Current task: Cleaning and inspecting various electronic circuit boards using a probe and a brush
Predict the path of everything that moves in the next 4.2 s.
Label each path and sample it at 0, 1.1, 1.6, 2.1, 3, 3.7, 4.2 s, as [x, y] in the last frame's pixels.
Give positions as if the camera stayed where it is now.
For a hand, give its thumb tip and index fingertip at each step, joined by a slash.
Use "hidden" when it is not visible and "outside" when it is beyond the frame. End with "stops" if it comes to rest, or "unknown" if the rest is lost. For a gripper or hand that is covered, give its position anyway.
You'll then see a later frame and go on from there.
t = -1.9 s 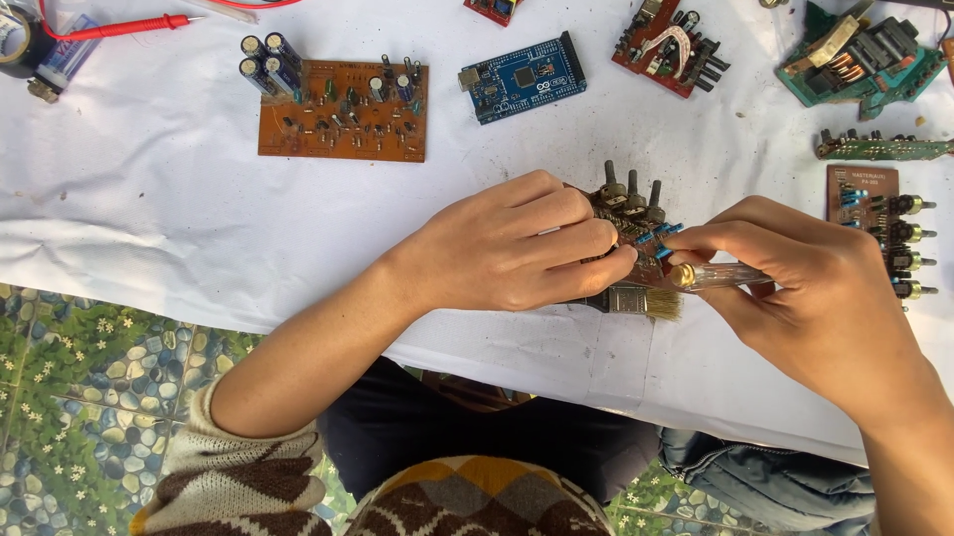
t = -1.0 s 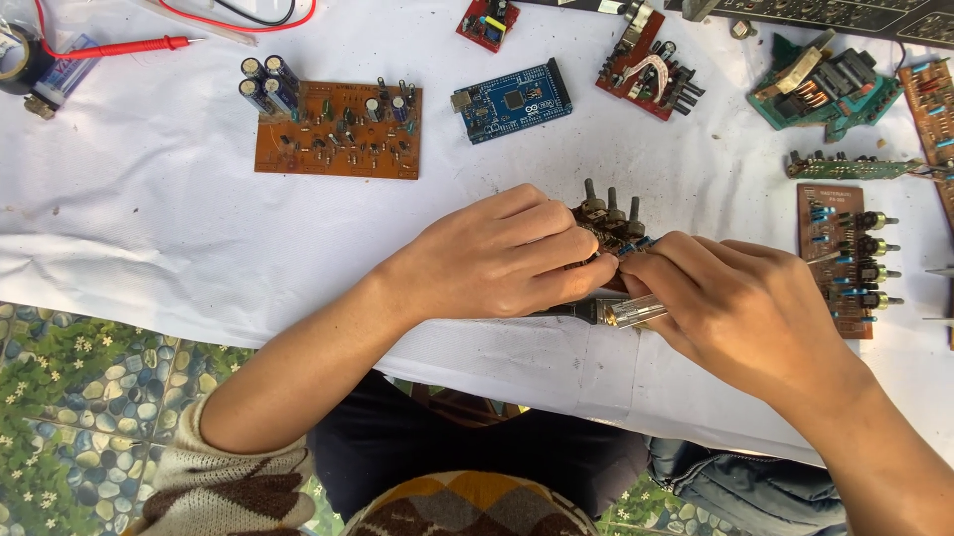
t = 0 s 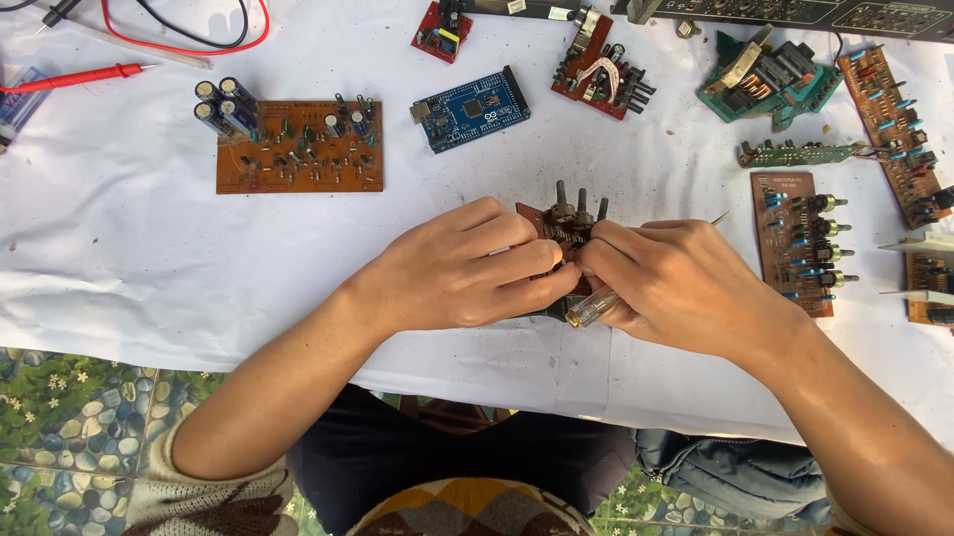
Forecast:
clear-handled tester screwdriver probe: [611, 296] [653, 286] [629, 298] [622, 302] [617, 293] [625, 290] [617, 288]
left hand: [550, 255]/[570, 263] [554, 257]/[571, 266] [553, 259]/[568, 273] [551, 261]/[566, 271] [556, 273]/[564, 274] stops
right hand: [627, 266]/[617, 277] [641, 255]/[625, 271] [623, 259]/[600, 267] [627, 256]/[608, 276] [626, 267]/[610, 278] [613, 281]/[605, 270] [623, 285]/[612, 270]

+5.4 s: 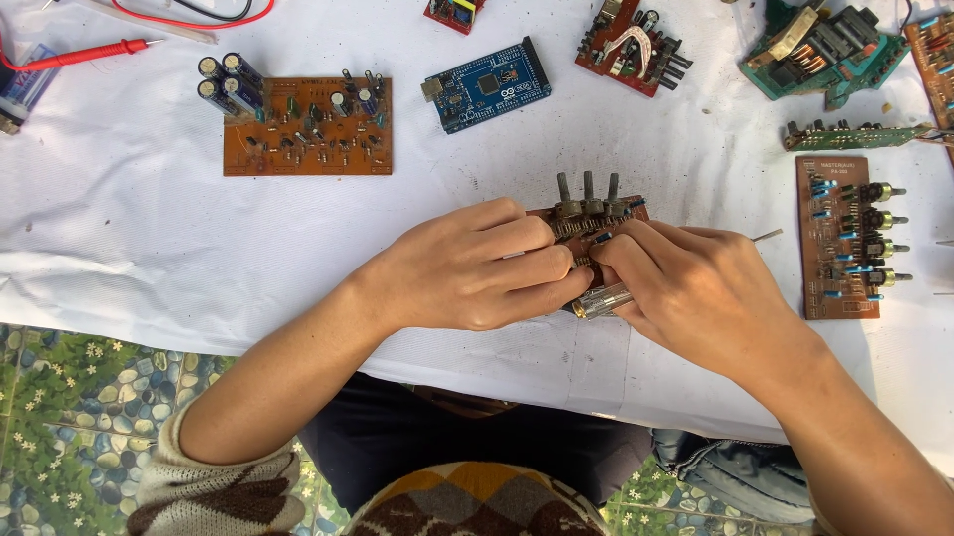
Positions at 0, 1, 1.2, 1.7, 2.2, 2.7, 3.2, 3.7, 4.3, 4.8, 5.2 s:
reddish-brown circuit board with three knobs: [590, 240] [594, 237] [593, 238] [595, 234] [614, 217] [597, 224] [597, 224] [592, 226] [590, 229] stops
clear-handled tester screwdriver probe: [626, 292] [674, 303] [669, 304] [669, 306] [729, 316] [708, 302] [830, 285] [704, 255] [661, 282] [666, 249] [665, 208]
left hand: [567, 261]/[579, 267] [570, 269]/[588, 269] [570, 274]/[589, 272] [571, 273]/[585, 269] [516, 224]/[558, 240] [559, 317]/[610, 288] [576, 242]/[583, 170] [547, 272]/[570, 144] [553, 270]/[577, 158] stops
right hand: [654, 267]/[634, 278] [660, 276]/[622, 270] [662, 275]/[611, 266] [666, 273]/[622, 278] [649, 312]/[636, 312] [645, 299]/[619, 287] [919, 284]/[837, 268] [697, 229]/[697, 236] [631, 277]/[647, 273] [633, 214]/[635, 244] [670, 152]/[650, 215]

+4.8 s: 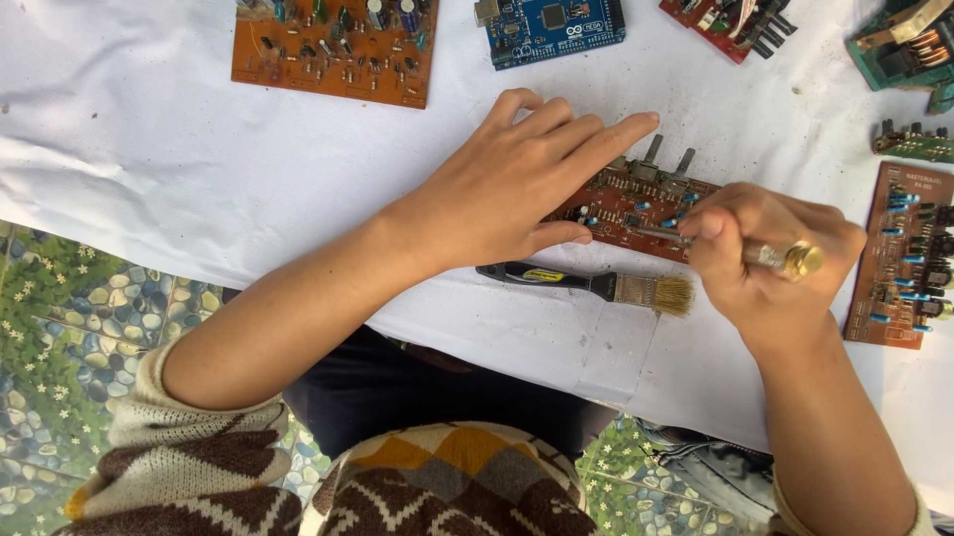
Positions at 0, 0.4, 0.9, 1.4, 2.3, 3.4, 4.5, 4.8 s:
clear-handled tester screwdriver probe: [730, 247] [738, 200] [780, 253] [730, 279] [755, 216] [654, 307] [744, 203] [746, 186]
right hand: [705, 201]/[692, 235] [765, 135]/[716, 204] [792, 227]/[762, 248] [714, 243]/[714, 277] [782, 162]/[722, 230] [619, 323]/[655, 314] [779, 140]/[710, 211] [790, 121]/[726, 194]

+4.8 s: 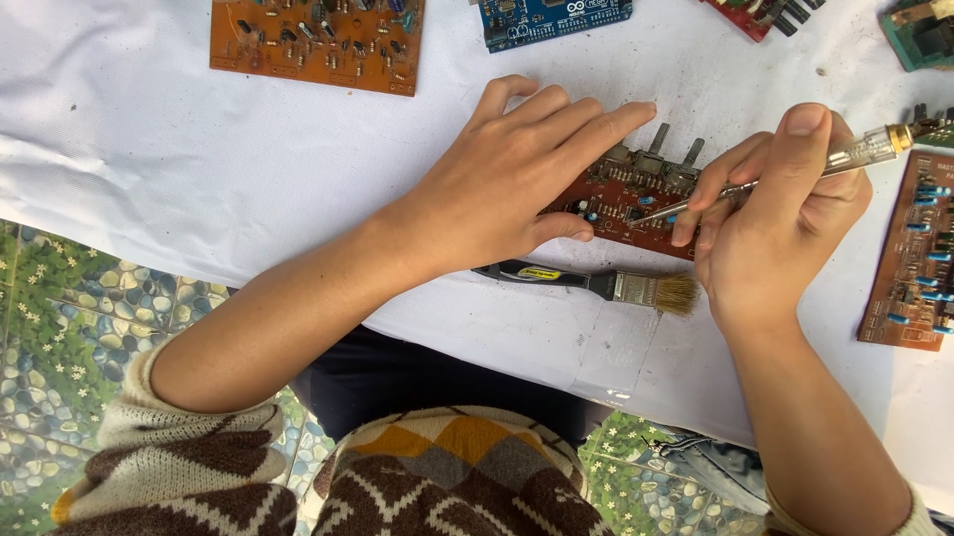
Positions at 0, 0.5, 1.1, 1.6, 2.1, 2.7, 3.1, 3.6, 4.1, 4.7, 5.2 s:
reddish-brown circuit board with three knobs: [645, 203] [649, 206] [634, 204] [613, 195] [621, 197] [622, 196] [621, 197] [624, 203] [634, 205] [635, 202] [622, 201]
clear-handled tester screwdriver probe: [760, 182] [835, 234] [739, 148] [678, 176] [695, 174] [715, 171] [703, 160] [723, 134] [742, 109] [740, 160] [697, 127]
left hand: [588, 240]/[647, 116] [591, 238]/[643, 111] [593, 238]/[634, 128] stops
right hand: [813, 111]/[739, 189] outside/[821, 235] [830, 102]/[762, 102] [727, 171]/[691, 140] [741, 31]/[704, 74] [780, 150]/[736, 132] [772, 144]/[728, 121] [761, 36]/[712, 69] [834, 47]/[761, 75] [822, 141]/[750, 123] [763, 66]/[715, 77]

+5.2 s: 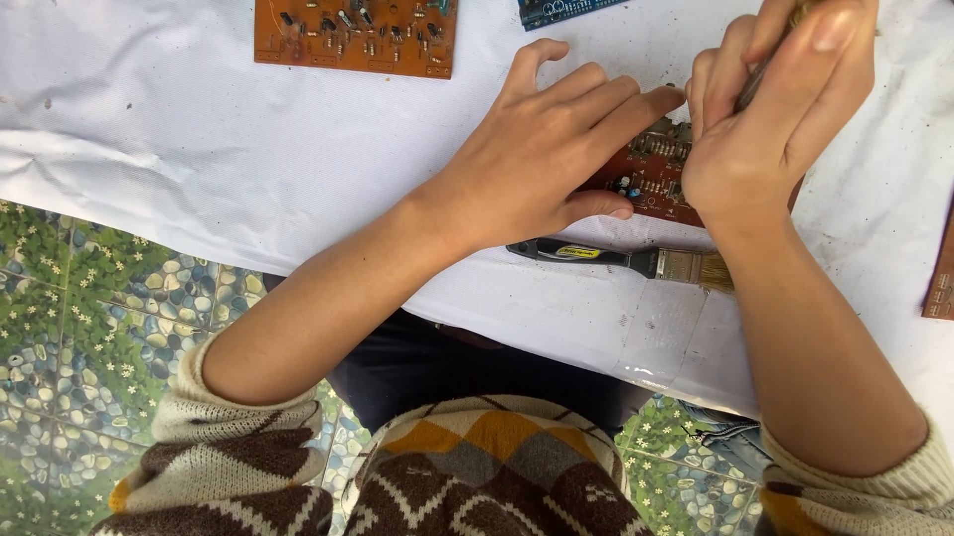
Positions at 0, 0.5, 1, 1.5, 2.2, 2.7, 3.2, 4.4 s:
reddish-brown circuit board with three knobs: [666, 176] [663, 176] [662, 175] [659, 175] [681, 179] [696, 183] [677, 179] [677, 179]
clear-handled tester screwdriver probe: [753, 86] [753, 79] [785, 111] [837, 102] [908, 90] outside [834, 144] [835, 137]
left hand: [630, 216]/[676, 96] [631, 216]/[676, 103] [634, 215]/[676, 101] [630, 215]/[677, 105] [640, 220]/[683, 107] [702, 172]/[667, 169] [484, 411]/[433, 404] [500, 347]/[497, 346]
right hand: [832, 10]/[770, 35] [829, 2]/[771, 44] [890, 66]/[794, 68] [845, 1]/[772, 43] outside/[951, 28] outside [953, 102]/[852, 94] outside/[877, 48]

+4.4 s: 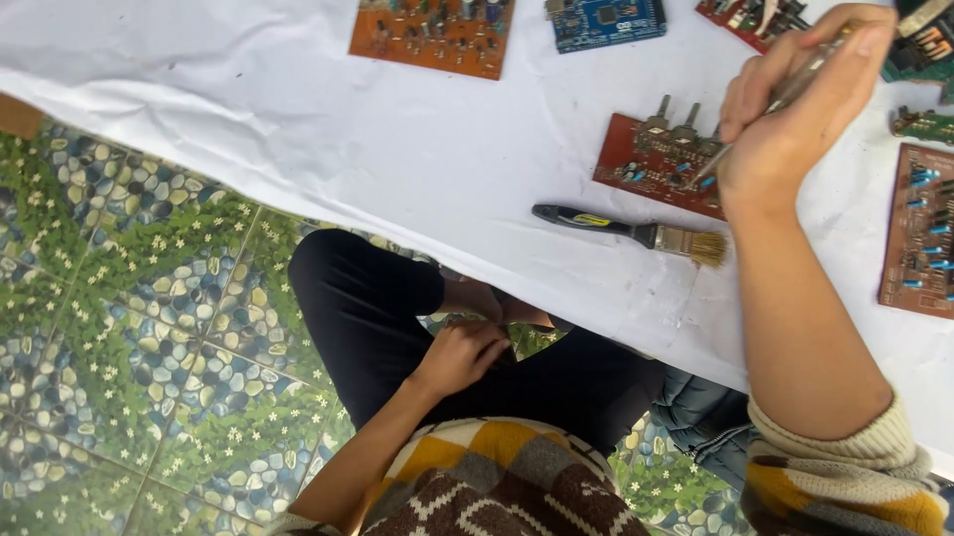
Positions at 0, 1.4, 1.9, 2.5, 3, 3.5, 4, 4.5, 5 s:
clear-handled tester screwdriver probe: [780, 101] hidden [770, 147] [764, 116] [751, 146] [746, 152] [735, 165] [765, 110] [772, 127]
left hand: [505, 342]/[502, 344] [398, 402]/[349, 356] [430, 367]/[414, 328] [620, 222]/[594, 199] [647, 186]/[625, 102] [617, 195]/[637, 115] [613, 186]/[644, 112] [615, 189]/[641, 116] [618, 199]/[645, 118]

